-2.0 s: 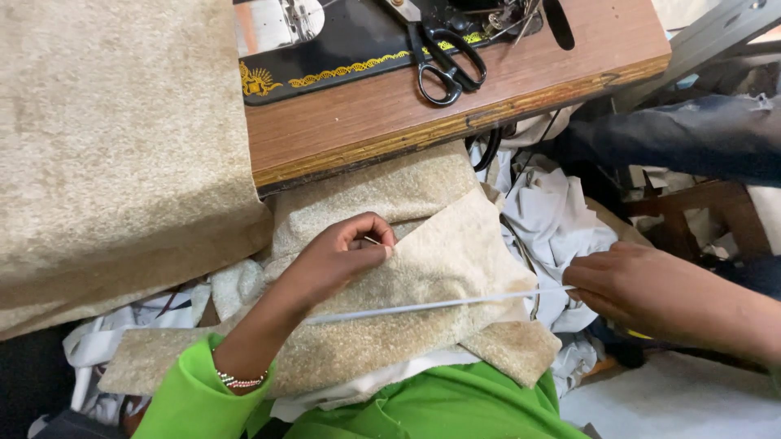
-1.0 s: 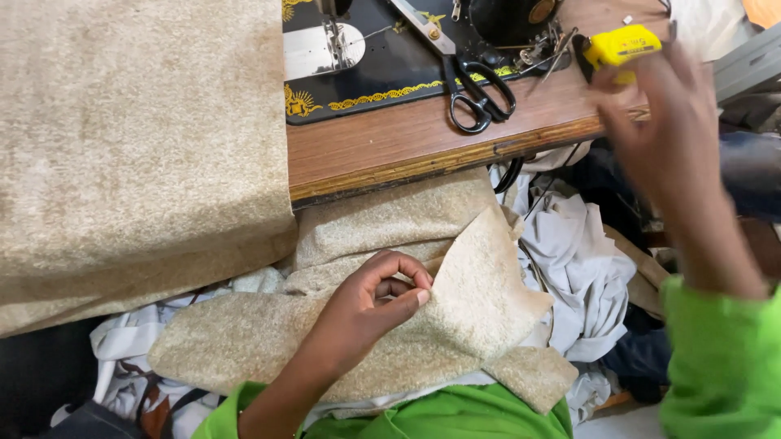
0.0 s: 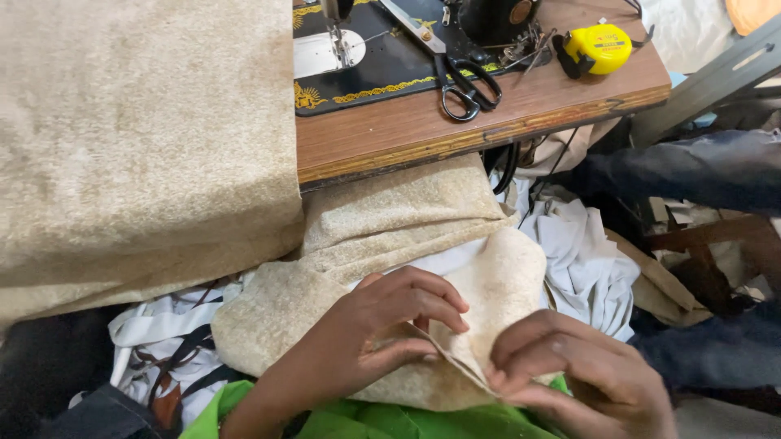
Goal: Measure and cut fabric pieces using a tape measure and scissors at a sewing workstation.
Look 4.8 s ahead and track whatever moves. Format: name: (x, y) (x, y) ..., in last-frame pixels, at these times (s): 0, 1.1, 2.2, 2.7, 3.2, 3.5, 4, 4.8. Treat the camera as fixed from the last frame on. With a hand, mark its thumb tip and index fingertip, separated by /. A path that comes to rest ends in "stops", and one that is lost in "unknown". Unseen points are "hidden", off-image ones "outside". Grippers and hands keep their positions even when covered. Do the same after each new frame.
black-handled scissors: (447, 66) (447, 66) (447, 66) (447, 66) (447, 66) (447, 66) (447, 66) (468, 129)
long beige fabric piece with white backing: (378, 323) (314, 350) (312, 326) (207, 240) (142, 38) (151, 140) (170, 152) (157, 151)
left hand: (441, 339)/(455, 324) (427, 323)/(431, 315) (285, 308)/(280, 295) (39, 205)/(46, 200) (55, 50)/outside (213, 219)/(202, 223) (282, 129)/(273, 123) (305, 118)/(302, 81)
right hand: (503, 395)/(502, 383) (481, 321)/(490, 308) (448, 231)/(454, 235) (283, 45)/(292, 47) (279, 20)/outside (323, 186)/(321, 183) (382, 167)/(376, 151) (495, 184)/(492, 182)

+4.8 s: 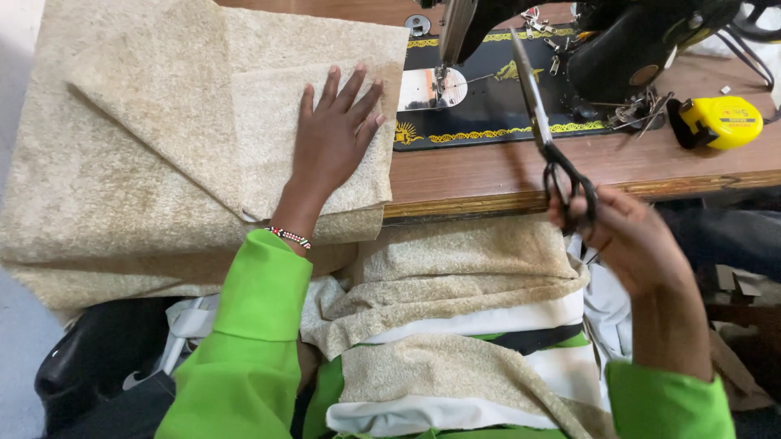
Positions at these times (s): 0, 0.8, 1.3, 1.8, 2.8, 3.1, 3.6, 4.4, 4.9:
yellow tape measure: (721, 123) (721, 123) (721, 123) (721, 123) (721, 123) (721, 123) (721, 123) (705, 116) (662, 179)
black-handled scissors: (549, 149) (420, 310) (388, 259) (372, 209) (371, 131) (505, 215) (537, 102) (545, 110) (545, 110)
long beige fabric piece with white backing: (238, 128) (230, 125) (230, 125) (227, 127) (222, 128) (219, 117) (214, 109) (233, 115) (78, 105)
small beige fabric offcut: hidden hidden hidden hidden hidden hidden (275, 161) (346, 277) (347, 289)
left hand: (379, 116)/(381, 79) (346, 120)/(334, 90) (344, 120)/(332, 89) (340, 120)/(331, 89) (351, 130)/(332, 95) (366, 190)/(347, 166) (189, 205)/(203, 203) (355, 195)/(358, 178) outside
right hand: (560, 207)/(555, 205) (471, 345)/(431, 377) (433, 299)/(377, 326) (415, 236)/(368, 271) (391, 134)/(380, 171) (488, 265)/(474, 254) (531, 165)/(542, 128) (669, 132)/(693, 79) (681, 157)/(657, 143)

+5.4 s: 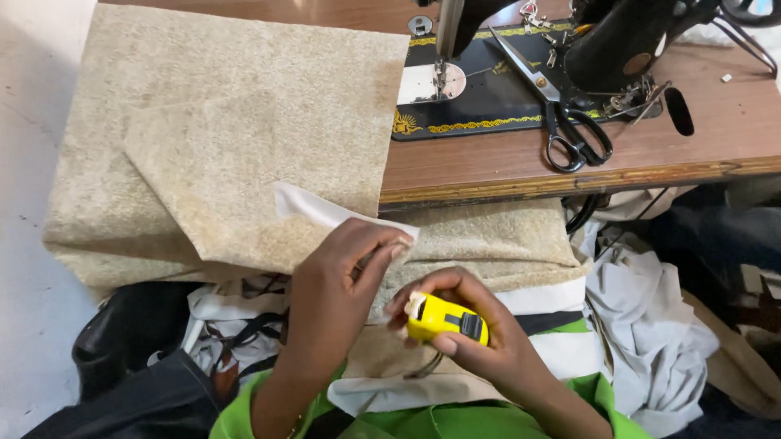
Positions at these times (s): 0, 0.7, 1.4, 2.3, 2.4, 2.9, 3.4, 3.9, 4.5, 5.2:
yellow tape measure: (447, 322) (441, 314) (469, 345) (428, 306) (409, 304) (427, 286) (403, 291) (449, 287) stops
long beige fabric piece with white backing: (269, 207) (276, 213) (271, 214) (283, 224) (285, 229) (259, 255) (243, 272) (278, 243) (284, 235) (282, 227)
left hand: (392, 249)/(405, 237) (428, 310)/(412, 295) (345, 294)/(345, 245) (349, 313)/(363, 311) (347, 324)/(365, 327) outside/(242, 400) outside/(203, 407) (269, 333)/(268, 333) (377, 310)/(376, 295) (406, 297)/(410, 292)
right hand: (437, 341)/(410, 311) (421, 328)/(430, 281) (450, 313)/(468, 338) (412, 309)/(413, 262) (396, 306)/(392, 256) (410, 287)/(397, 284) (386, 289)/(383, 284) (436, 290)/(436, 293) stops

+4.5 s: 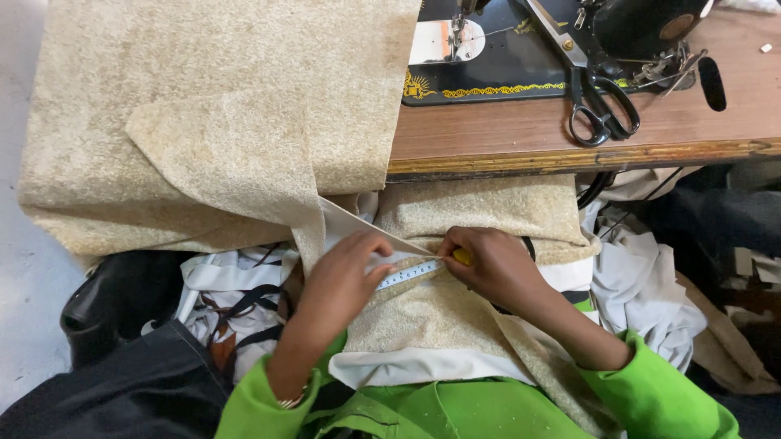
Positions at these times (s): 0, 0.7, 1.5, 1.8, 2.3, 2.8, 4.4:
yellow tape measure: (461, 257) (460, 258) (558, 258) (711, 116) (745, 81) stops
long beige fabric piece with white backing: (287, 195) (285, 186) (282, 166) (289, 164) (285, 161) (280, 169) (180, 161)
left hand: (383, 276)/(382, 262) (415, 263)/(418, 258) (407, 255)/(409, 249) (409, 241)/(412, 241) (411, 238)/(411, 240) (408, 236)/(410, 238) outside
right hand: (446, 261)/(449, 259) (442, 262)/(447, 259) (530, 261)/(533, 261) (722, 64)/(722, 58) (585, 124)/(593, 128) (413, 244)/(420, 227) (323, 292)/(301, 295)

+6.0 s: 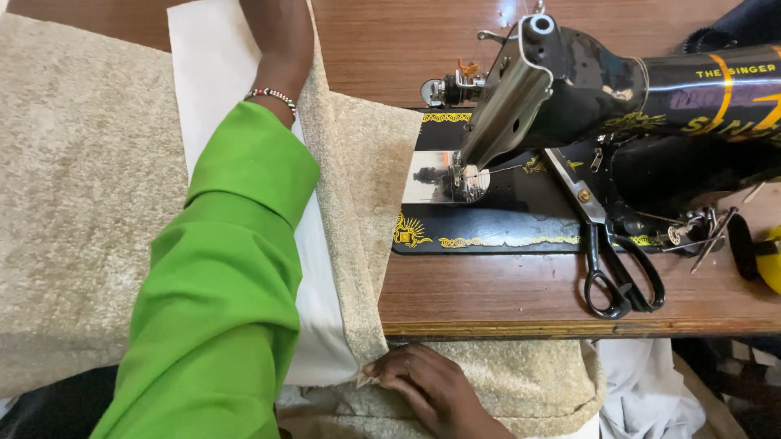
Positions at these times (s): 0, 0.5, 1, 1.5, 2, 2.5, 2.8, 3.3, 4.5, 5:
black-handled scissors: (598, 226) (598, 226) (598, 226) (598, 226) (598, 226) (598, 226) (598, 226) (598, 226) (557, 389) outside
long beige fabric piece with white backing: (311, 207) (314, 205) (311, 224) (325, 227) (351, 206) (337, 213) (324, 230) (311, 239) stops
left hand: (311, 9)/(308, 3) (342, 22)/outside (344, 53)/(324, 22) (402, 100)/(363, 50) unknown
right hand: (384, 385)/(381, 384) (389, 382)/(383, 383) (401, 388)/(398, 380) (405, 405)/(403, 400) (426, 368)/(423, 367) (423, 344)/(419, 339) (418, 351)/(419, 350) (419, 359)/(419, 358) (573, 433)/(544, 391) outside

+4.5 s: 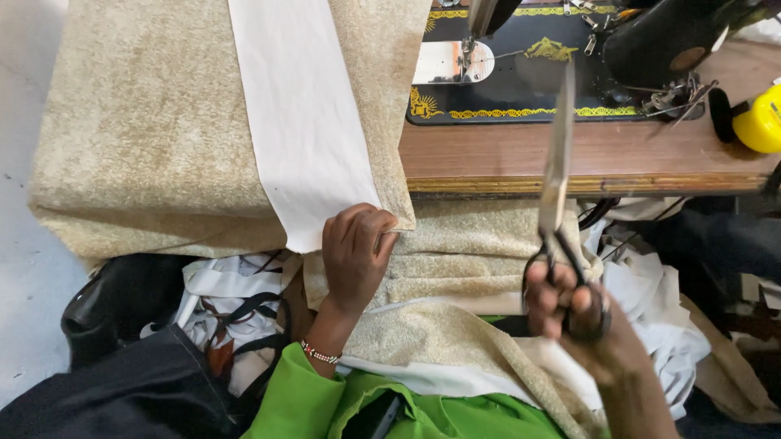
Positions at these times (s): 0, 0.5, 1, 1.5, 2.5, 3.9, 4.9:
black-handled scissors: (552, 226) (477, 347) (467, 334) (467, 335) (434, 302) (415, 214) (391, 195)
long beige fabric piece with white backing: (315, 122) (315, 119) (313, 111) (317, 109) (322, 107) (301, 53) (297, 69)
left hand: (390, 224)/(390, 219) (394, 213)/(397, 211) (395, 216)/(399, 210) (393, 214)/(401, 209) (395, 215)/(404, 210) (380, 134)/(385, 137) (365, 150)/(357, 100)
right hand: (570, 285)/(543, 261) (550, 361)/(502, 418) (534, 344)/(490, 402) (532, 344)/(487, 403) (455, 334)/(444, 361) (436, 244)/(433, 276) (419, 229)/(396, 261)

